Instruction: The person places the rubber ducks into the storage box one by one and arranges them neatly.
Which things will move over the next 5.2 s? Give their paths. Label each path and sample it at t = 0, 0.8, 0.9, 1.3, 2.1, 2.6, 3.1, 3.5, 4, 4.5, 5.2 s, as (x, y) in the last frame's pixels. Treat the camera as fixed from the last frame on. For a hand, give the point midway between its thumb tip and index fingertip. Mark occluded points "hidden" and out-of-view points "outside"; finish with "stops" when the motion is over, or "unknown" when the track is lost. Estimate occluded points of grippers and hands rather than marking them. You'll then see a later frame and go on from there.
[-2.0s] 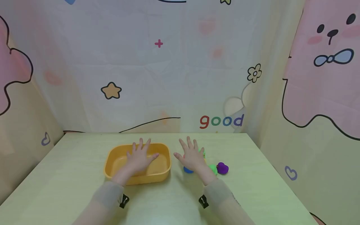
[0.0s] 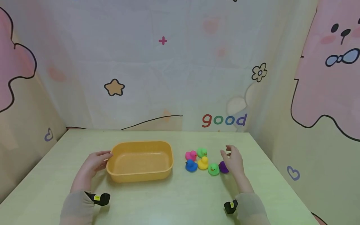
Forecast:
purple rubber duck: (223, 167) (223, 167) (223, 167) (224, 167) (224, 163) (223, 155) (224, 157) (224, 163) (223, 166) stops
right hand: (223, 146) (227, 152) (227, 154) (222, 160) (223, 158) (222, 151) (222, 153) (222, 160) (223, 163) (227, 155) (222, 163)

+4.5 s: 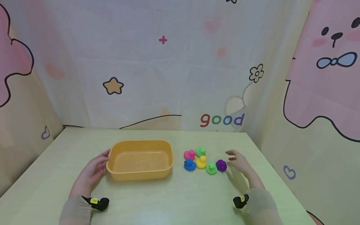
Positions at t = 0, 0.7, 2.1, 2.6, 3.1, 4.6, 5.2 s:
purple rubber duck: (221, 166) (221, 165) (217, 152) (199, 141) (167, 135) (121, 156) (122, 158)
right hand: (225, 155) (220, 162) (215, 149) (199, 138) (168, 133) (126, 153) (129, 155)

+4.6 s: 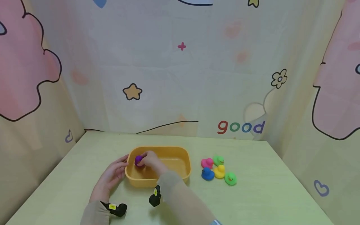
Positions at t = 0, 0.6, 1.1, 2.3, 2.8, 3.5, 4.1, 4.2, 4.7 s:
green rubber duck: (231, 179) (231, 179) (231, 179) (231, 179) (231, 179) (231, 177) (232, 174) (233, 173) (235, 171)
right hand: (143, 158) (146, 160) (158, 149) (223, 156) (231, 165) (229, 172) (231, 169) (231, 168) (233, 166)

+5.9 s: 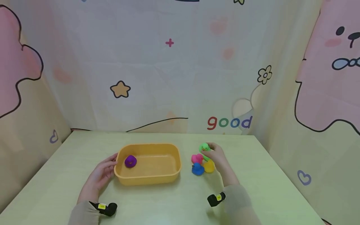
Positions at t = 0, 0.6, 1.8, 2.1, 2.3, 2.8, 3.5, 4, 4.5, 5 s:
green rubber duck: (204, 148) (173, 142) (144, 153) (142, 157) (142, 159) stops
right hand: (204, 145) (174, 139) (148, 151) (146, 154) (146, 156) (148, 158) (164, 142) (196, 137) (209, 146) (209, 151)

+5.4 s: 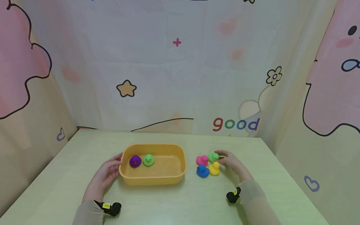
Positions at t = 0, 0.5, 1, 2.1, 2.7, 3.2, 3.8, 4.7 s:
green rubber duck: (213, 157) (214, 157) (214, 157) (221, 152) (214, 148) (199, 143) (176, 141) (163, 155)
right hand: (215, 154) (215, 154) (214, 154) (220, 149) (214, 145) (200, 140) (178, 139) (166, 152)

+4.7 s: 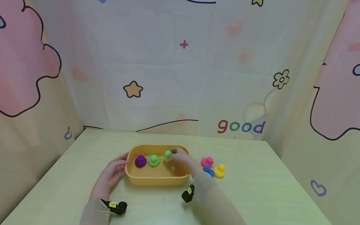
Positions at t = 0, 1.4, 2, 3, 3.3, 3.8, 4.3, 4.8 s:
right hand: (171, 153) (176, 151) (203, 149) (218, 164) (219, 165) (220, 162) (223, 160) (223, 162)

